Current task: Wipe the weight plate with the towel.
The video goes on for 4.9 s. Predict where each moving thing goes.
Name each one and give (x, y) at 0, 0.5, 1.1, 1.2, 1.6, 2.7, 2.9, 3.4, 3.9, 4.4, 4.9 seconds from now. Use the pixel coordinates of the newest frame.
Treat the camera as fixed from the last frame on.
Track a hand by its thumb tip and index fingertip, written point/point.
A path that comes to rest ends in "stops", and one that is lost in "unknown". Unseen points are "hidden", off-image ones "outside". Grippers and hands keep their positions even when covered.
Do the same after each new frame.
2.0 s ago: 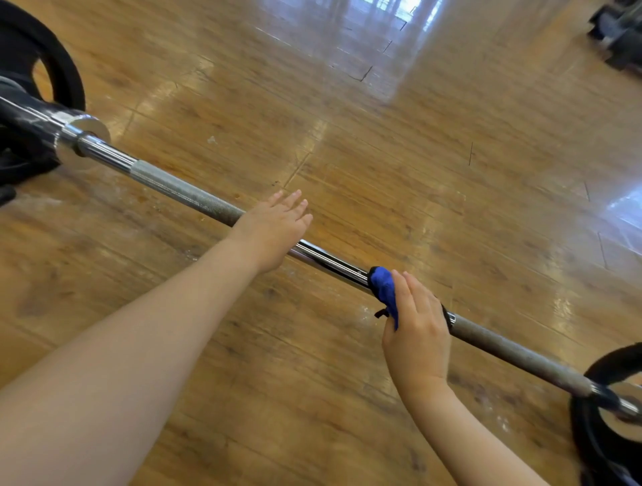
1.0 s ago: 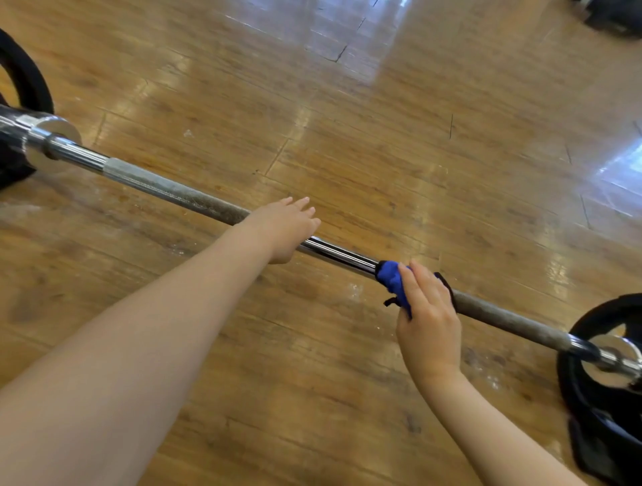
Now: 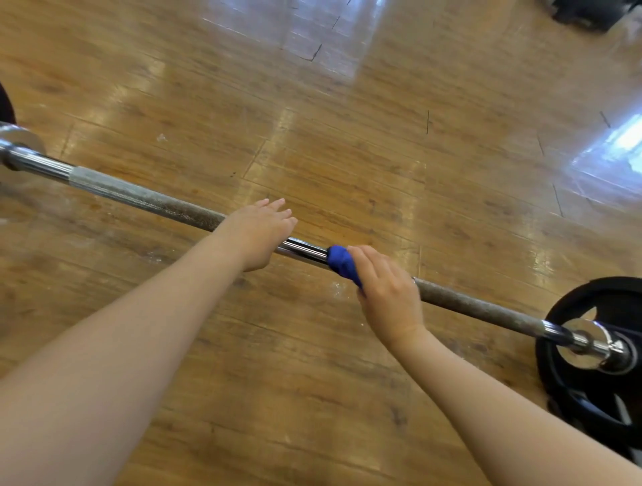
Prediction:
blue towel with black trim: (347, 264) (300, 247) (327, 257) (369, 270) (319, 254) (384, 278) (392, 294) (603, 312) (541, 320) (547, 327) (550, 337)
left hand: (264, 232)/(300, 208) (268, 243)/(290, 195) (198, 225)/(203, 180) (204, 220)/(207, 175) (214, 214)/(224, 167) (281, 264)/(314, 213) (356, 271)/(386, 218) (530, 321)/(551, 267) (503, 313)/(521, 270) (502, 302)/(522, 271) (505, 301)/(525, 272)
right hand: (367, 272)/(355, 245) (317, 256)/(307, 233) (345, 265)/(332, 240) (386, 278)/(375, 252) (329, 267)/(322, 238) (412, 315)/(393, 270) (443, 335)/(410, 292) (636, 329)/(603, 284) (561, 358)/(549, 319) (558, 377)/(559, 332) (556, 382)/(550, 338)

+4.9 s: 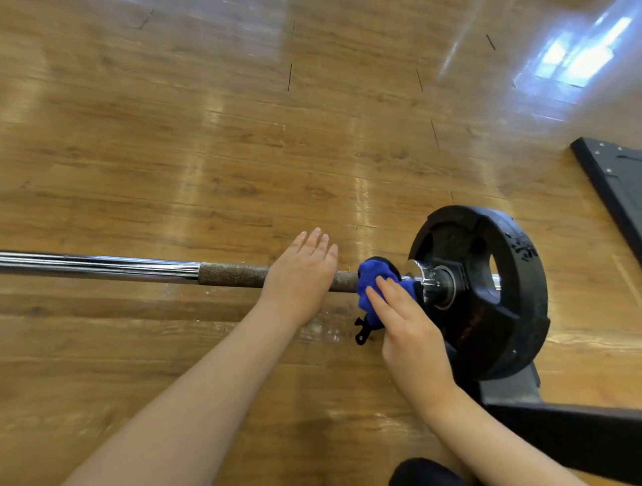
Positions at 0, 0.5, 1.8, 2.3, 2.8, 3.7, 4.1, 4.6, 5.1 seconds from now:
blue towel with black trim: (379, 289) (363, 284) (365, 281) (356, 281) (382, 275) (380, 285) (373, 284) (368, 279) (364, 264)
left hand: (324, 263)/(342, 227) (321, 262)/(338, 227) (323, 260)/(340, 227) (323, 257)/(342, 223) (317, 262)/(333, 231) (319, 261)/(335, 228) (310, 274)/(322, 247) (317, 269)/(320, 257) (311, 276)/(318, 257)
right hand: (391, 333)/(374, 291) (378, 292)/(366, 261) (381, 300)/(370, 267) (376, 287)/(362, 260) (411, 296)/(393, 260) (404, 318)/(387, 273) (392, 300)/(375, 276) (365, 303)/(369, 263) (374, 284)/(366, 256)

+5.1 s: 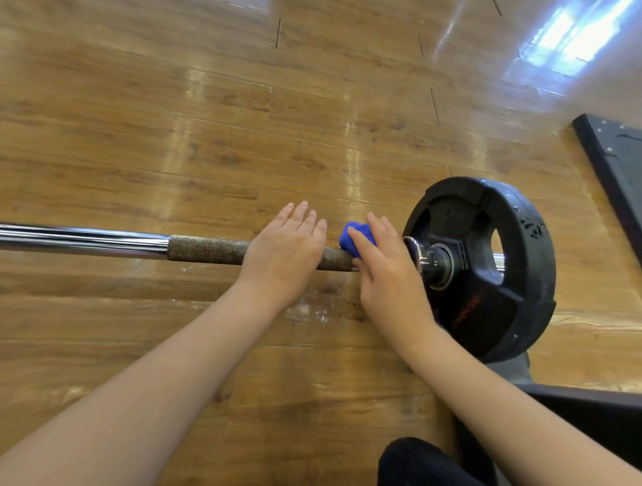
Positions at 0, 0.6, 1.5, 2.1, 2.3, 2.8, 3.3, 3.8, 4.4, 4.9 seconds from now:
blue towel with black trim: (357, 238) (398, 242) (410, 267) (410, 245) (414, 266) (410, 267) (404, 263) (349, 256) (389, 272) (396, 246)
left hand: (299, 251)/(307, 231) (299, 243)/(319, 209) (300, 244)/(312, 219) (295, 252)/(314, 223) (291, 252)/(309, 225) (295, 247)/(313, 223) (282, 256)/(304, 233) (287, 261)/(304, 247) (327, 244)/(324, 237) (327, 248)/(333, 235)
right hand: (368, 261)/(360, 230) (396, 257)/(399, 223) (409, 301)/(401, 275) (421, 269)/(413, 242) (422, 304)/(413, 268) (420, 314)/(410, 265) (414, 279)/(411, 244) (365, 273)/(352, 241) (408, 295)/(394, 253) (419, 268)/(409, 228)

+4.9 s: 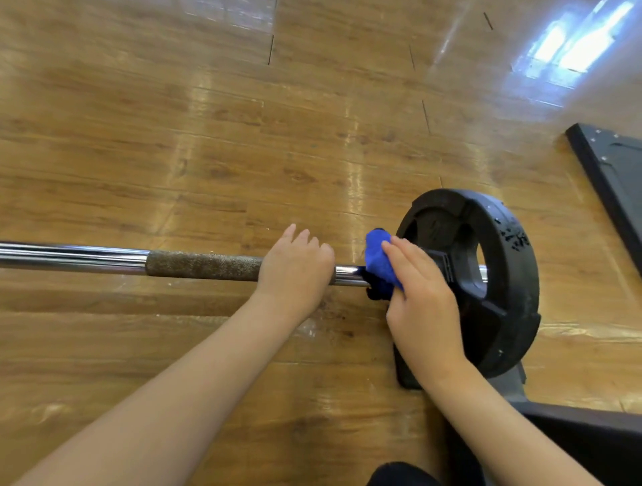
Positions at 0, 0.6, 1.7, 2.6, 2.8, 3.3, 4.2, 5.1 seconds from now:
blue towel with black trim: (380, 261) (363, 283) (349, 276) (354, 276) (354, 274) (402, 270) (404, 283) (405, 297)
left hand: (311, 263)/(319, 249) (318, 271)/(329, 244) (322, 269)/(328, 254) (314, 259)/(325, 249) (300, 271)/(312, 262) (311, 262)/(330, 247) (317, 261)/(333, 243) (315, 262)/(335, 241)
right hand: (404, 283)/(393, 242) (368, 319)/(358, 279) (360, 322)/(352, 256) (365, 293)/(354, 260) (364, 292)/(352, 257) (403, 305)/(411, 255) (407, 346)/(412, 280) (404, 349)/(411, 285)

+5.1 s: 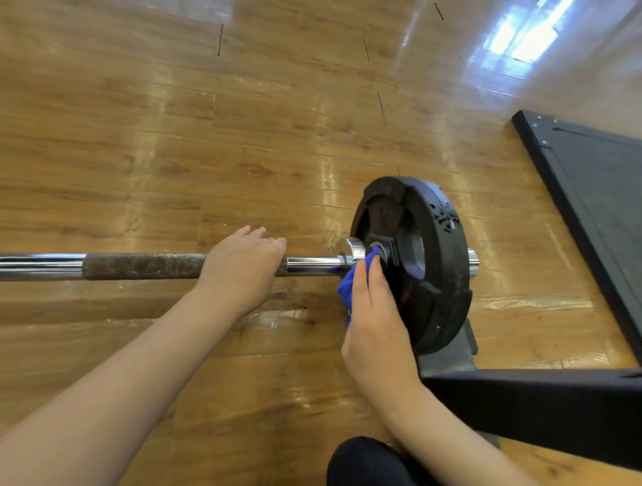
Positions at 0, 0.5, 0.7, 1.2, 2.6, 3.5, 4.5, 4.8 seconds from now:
blue towel with black trim: (356, 284) (352, 287) (343, 273) (344, 349) (347, 302) (508, 276) (438, 251) (441, 248)
left hand: (266, 255)/(287, 233) (264, 256)/(283, 242) (266, 256)/(285, 234) (278, 262)/(295, 213) (298, 266)/(306, 263) (479, 258)/(438, 185) (466, 253)/(448, 178) (480, 249)/(446, 181)
right hand: (357, 333)/(361, 271) (344, 319)/(347, 261) (342, 260)/(354, 218) (346, 331)/(361, 289) (350, 304)/(337, 272) (522, 277)/(546, 239) (435, 261)/(425, 238) (440, 274)/(446, 224)

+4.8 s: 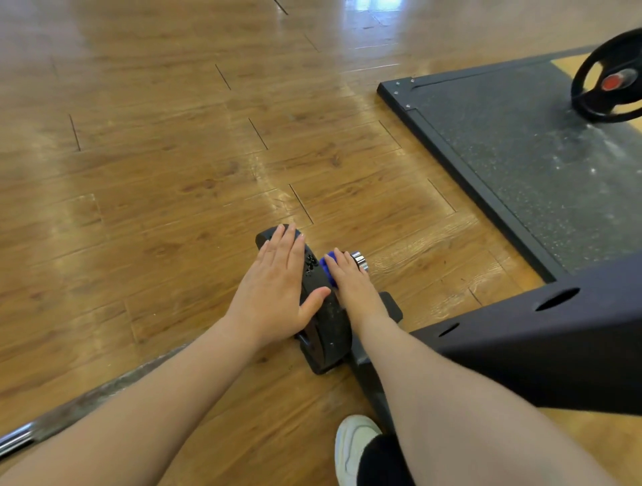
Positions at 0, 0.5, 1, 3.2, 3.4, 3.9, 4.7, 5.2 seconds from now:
blue towel with black trim: (329, 265) (357, 261) hidden hidden hidden hidden (326, 247) outside
left hand: (330, 282)/(299, 227) (328, 287)/(300, 230) (324, 286)/(296, 231) (322, 284)/(296, 235) (323, 285)/(295, 237) (322, 284)/(296, 234) (247, 313)/(227, 263) (8, 402)/outside
right hand: (336, 286)/(326, 244) (350, 284)/(359, 243) (327, 275)/(323, 240) unknown

